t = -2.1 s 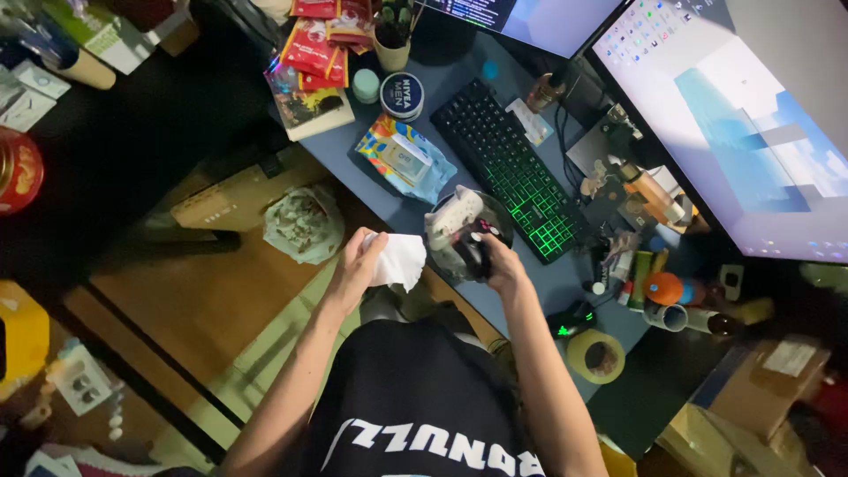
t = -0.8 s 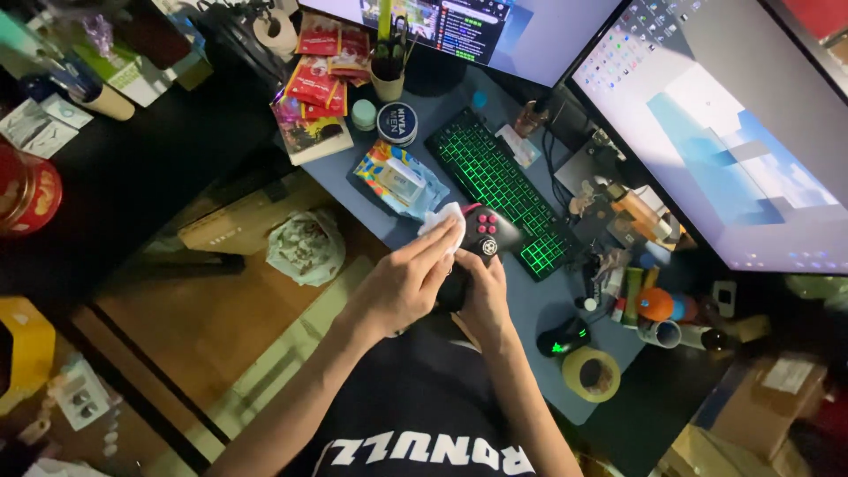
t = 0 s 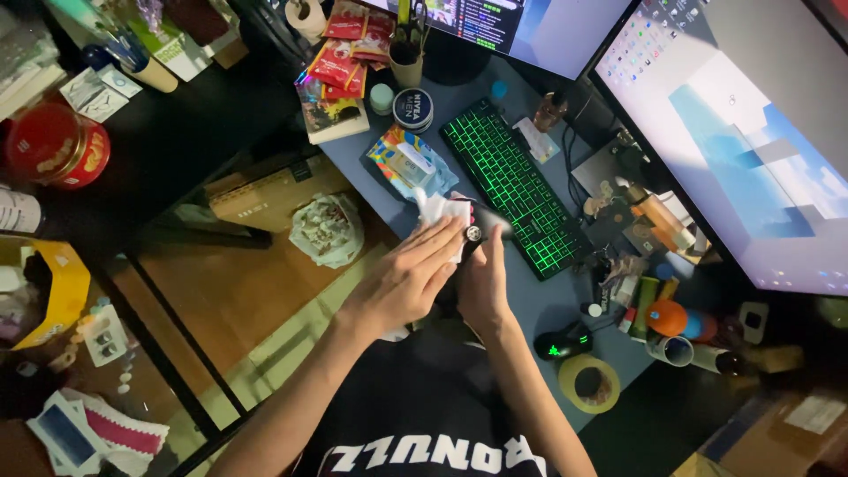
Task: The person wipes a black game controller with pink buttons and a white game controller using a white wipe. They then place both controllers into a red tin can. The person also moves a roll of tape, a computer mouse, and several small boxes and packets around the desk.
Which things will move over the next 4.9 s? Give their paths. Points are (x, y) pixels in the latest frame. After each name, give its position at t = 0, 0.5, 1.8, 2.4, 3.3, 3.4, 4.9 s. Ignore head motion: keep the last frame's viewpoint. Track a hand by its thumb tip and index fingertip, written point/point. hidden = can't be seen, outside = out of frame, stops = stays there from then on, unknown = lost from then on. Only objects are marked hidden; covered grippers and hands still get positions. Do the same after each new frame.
black game controller with pink buttons: (474, 233) (459, 246) (441, 229) (453, 221) (451, 192) (449, 193) (447, 198)
white wipe: (444, 213) (434, 212) (408, 193) (402, 213) (402, 190) (401, 208) (388, 213)
left hand: (457, 264)/(472, 231) (425, 242)/(445, 217) (395, 218)/(410, 221) (410, 259)/(423, 246) (418, 231)/(431, 213) (416, 245)/(428, 232) (394, 251)/(412, 239)
right hand: (497, 225)/(447, 214) (500, 223)/(438, 225) (470, 217)/(421, 237) (486, 210)/(431, 187) (496, 226)/(448, 187) (504, 227)/(453, 205) (481, 204)/(450, 171)

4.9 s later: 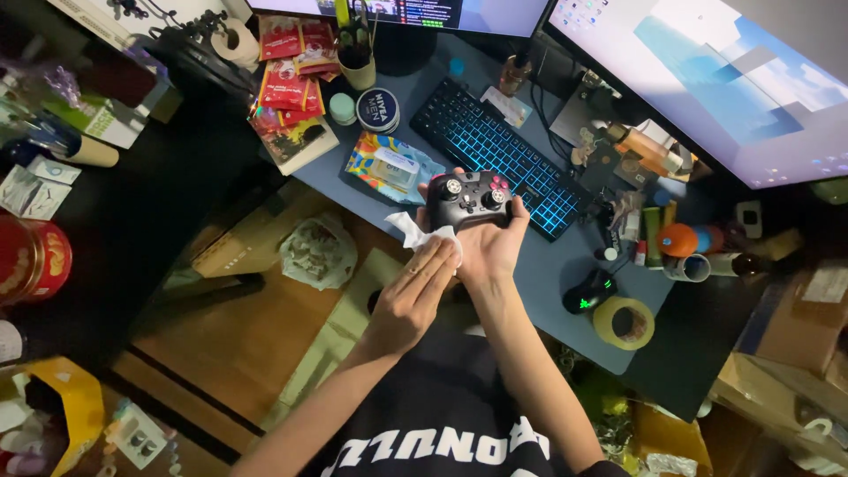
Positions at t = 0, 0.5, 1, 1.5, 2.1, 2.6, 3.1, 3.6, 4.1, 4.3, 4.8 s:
black game controller with pink buttons: (470, 199) (473, 189) (453, 212) (454, 201) (438, 229) (421, 243) (436, 233) (428, 250) (417, 256) (412, 262) (414, 264)
white wipe: (427, 235) (434, 225) (416, 206) (444, 215) (428, 201) (408, 201) (397, 247) (434, 205) (415, 206) (422, 215) (408, 214)
left hand: (444, 270)/(460, 253) (443, 257)/(455, 236) (398, 206)/(404, 188) (455, 234)/(461, 220) (427, 207)/(426, 199) (415, 207)/(406, 197) (417, 250)/(401, 238) (430, 220)/(440, 209) (418, 201)/(421, 198) (422, 213)/(431, 207) (408, 212)/(411, 210)
right hand: (509, 196)/(464, 171) (517, 190)/(480, 165) (527, 195)/(457, 171) (510, 209)/(449, 190) (503, 206)/(444, 185) (490, 204)/(427, 188) (504, 195)/(441, 182) (490, 207)/(428, 199) (430, 234)/(411, 220) (414, 271)/(406, 239) (424, 269)/(413, 256)

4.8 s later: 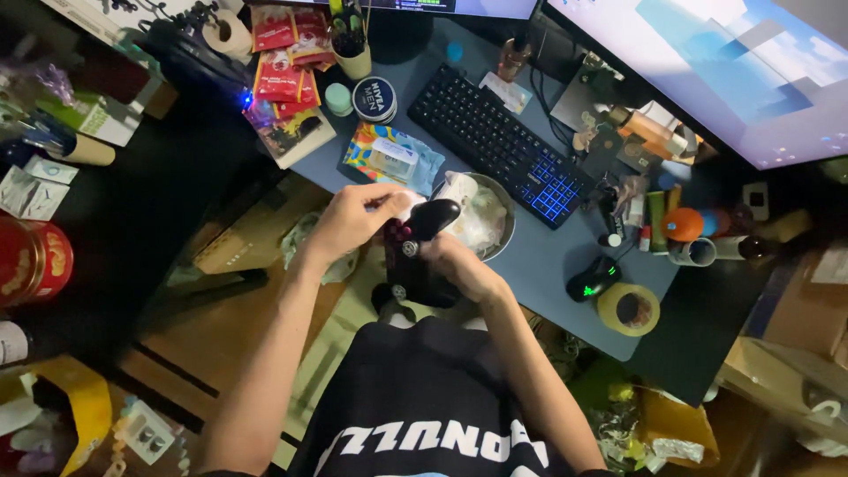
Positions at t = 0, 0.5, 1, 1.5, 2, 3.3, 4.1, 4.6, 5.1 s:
black game controller with pink buttons: (415, 254) (436, 244) (434, 241) (443, 246) (445, 238) (450, 227) (453, 222) (452, 210) (447, 229)
white wipe: (407, 203) (406, 201) (412, 198) (406, 198) (407, 198) (410, 180) (458, 223) (456, 234) (434, 231)
left hand: (406, 201)/(410, 199) (415, 196)/(415, 205) (418, 200)/(416, 194) (408, 199)/(409, 194) (414, 207)/(411, 188) (416, 206)/(415, 188) (448, 231)/(466, 230) (453, 247)/(457, 254) (433, 235)/(434, 238)
right hand: (425, 259)/(414, 247) (441, 194)/(419, 213) (410, 220)/(457, 195) (468, 217)/(425, 224) (483, 206)/(438, 208) (485, 197)/(428, 193) (479, 202)/(446, 208) (470, 201)/(440, 212) (472, 196)/(437, 204)

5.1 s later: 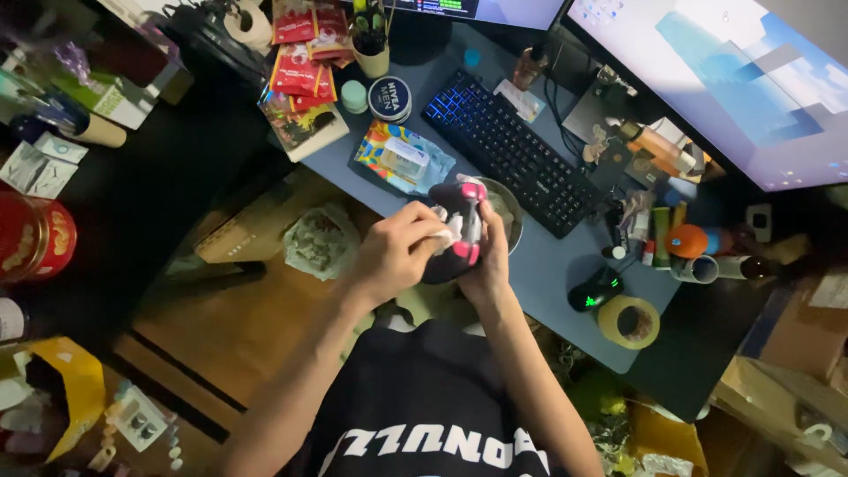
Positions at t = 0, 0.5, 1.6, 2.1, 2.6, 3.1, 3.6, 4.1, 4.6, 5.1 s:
black game controller with pink buttons: (458, 231) (458, 207) (451, 213) (464, 197) (470, 200) (472, 199) (478, 207) (451, 219) (448, 226) (443, 234)
white wipe: (448, 231) (460, 219) (434, 199) (460, 214) (468, 228) (455, 222) (427, 228) (429, 231) (428, 219) (382, 176)
left hand: (447, 234)/(447, 238) (450, 233)/(461, 223) (431, 209)/(440, 196) (453, 232)/(473, 222) (468, 246)/(477, 232) (452, 238)/(465, 234) (429, 239)/(428, 233) (441, 236)/(437, 227) (438, 224)/(436, 215) (382, 182)/(377, 180)
right hand: (485, 199)/(450, 205) (483, 206)/(447, 209) (485, 198)/(444, 196) (490, 198)/(456, 197) (503, 203)/(450, 193) (498, 209)/(462, 195) (508, 201)/(469, 184) (480, 204)/(441, 197) (468, 205)/(439, 209) (480, 210)/(432, 211)

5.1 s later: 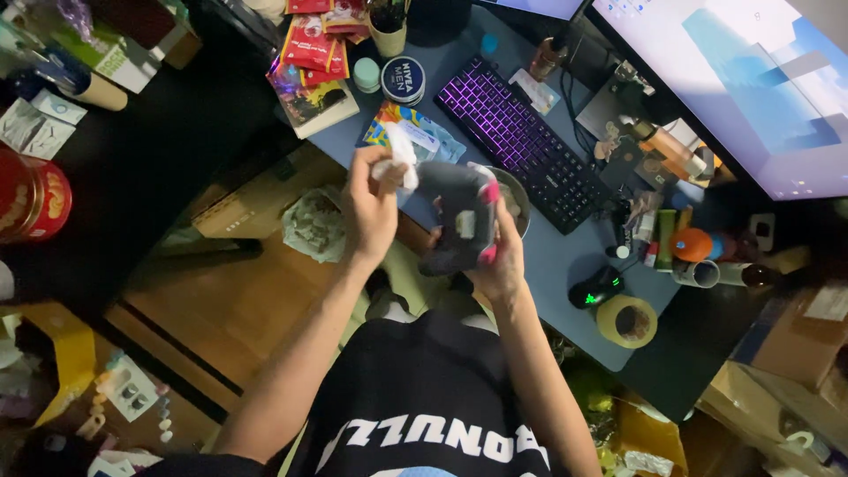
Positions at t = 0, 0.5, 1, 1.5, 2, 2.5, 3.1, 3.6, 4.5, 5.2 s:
black game controller with pink buttons: (460, 219) (452, 244) (551, 225) (560, 226) (538, 218) (486, 212) (466, 194) (471, 195) (540, 191) (540, 191)
white game controller: hidden (479, 187) (479, 187) (485, 192) (488, 183) (404, 181) (392, 186) (410, 189) (534, 211) (538, 242)
white wipe: (399, 155) (439, 191) (422, 199) hidden hidden hidden hidden hidden (482, 178) (522, 230)
left hand: (398, 162)/(393, 160) (447, 199)/(451, 188) (420, 208)/(422, 194) (472, 185)/(453, 186) (467, 176)/(455, 181) (379, 176)/(376, 193) (370, 177)/(360, 202) (387, 181)/(380, 205) (469, 193)/(488, 164) (529, 221)/(535, 216)
right hand: (500, 196)/(450, 194) (437, 228)/(447, 196) (562, 207)/(570, 195) (588, 213)/(572, 204) (565, 202)/(556, 195) (512, 198)/(521, 192) (487, 191)/(503, 179) (503, 196)/(505, 198) (548, 191)/(514, 195) (534, 220)/(508, 242)

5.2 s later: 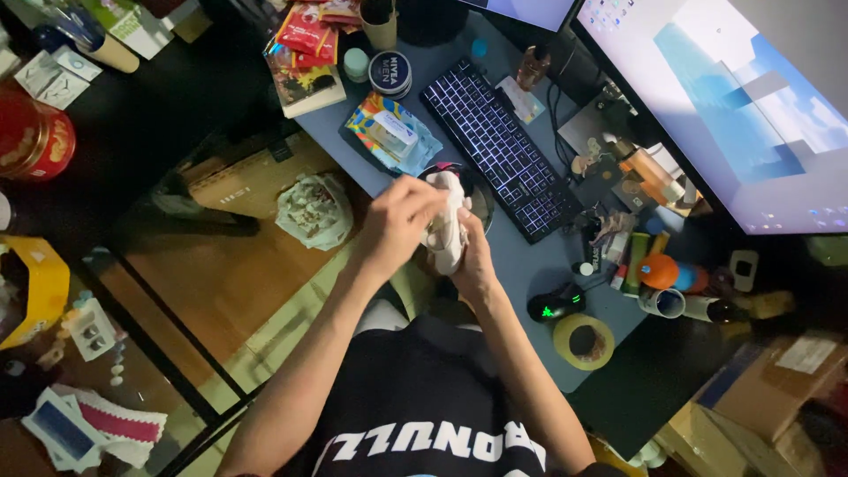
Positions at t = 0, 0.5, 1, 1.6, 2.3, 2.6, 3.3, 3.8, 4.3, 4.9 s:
white game controller: (447, 224) (457, 224) (451, 216) (454, 203) (442, 169) (447, 161) (439, 179) (421, 177) (449, 177) (459, 180)
white wipe: (436, 212) (444, 208) (439, 207) (433, 207) (420, 171) (415, 157) (428, 152) (440, 136) (418, 160) (418, 187)
left hand: (443, 203)/(451, 200) (445, 199)/(453, 198) (450, 184)/(456, 181) (442, 195)/(443, 195) (420, 153)/(427, 148) (409, 162)/(414, 159) (423, 162)/(435, 163) (429, 140)/(439, 152) (423, 186)/(438, 188) (421, 213)/(437, 210)
right hand: (462, 209)/(436, 229) (475, 212)/(441, 233) (480, 197)/(434, 219) (494, 190)/(459, 185) (486, 169)/(469, 150) (495, 152)/(487, 144) (469, 173)/(429, 157) (440, 160)/(409, 145) (477, 174)/(436, 154) (507, 184)/(464, 160)

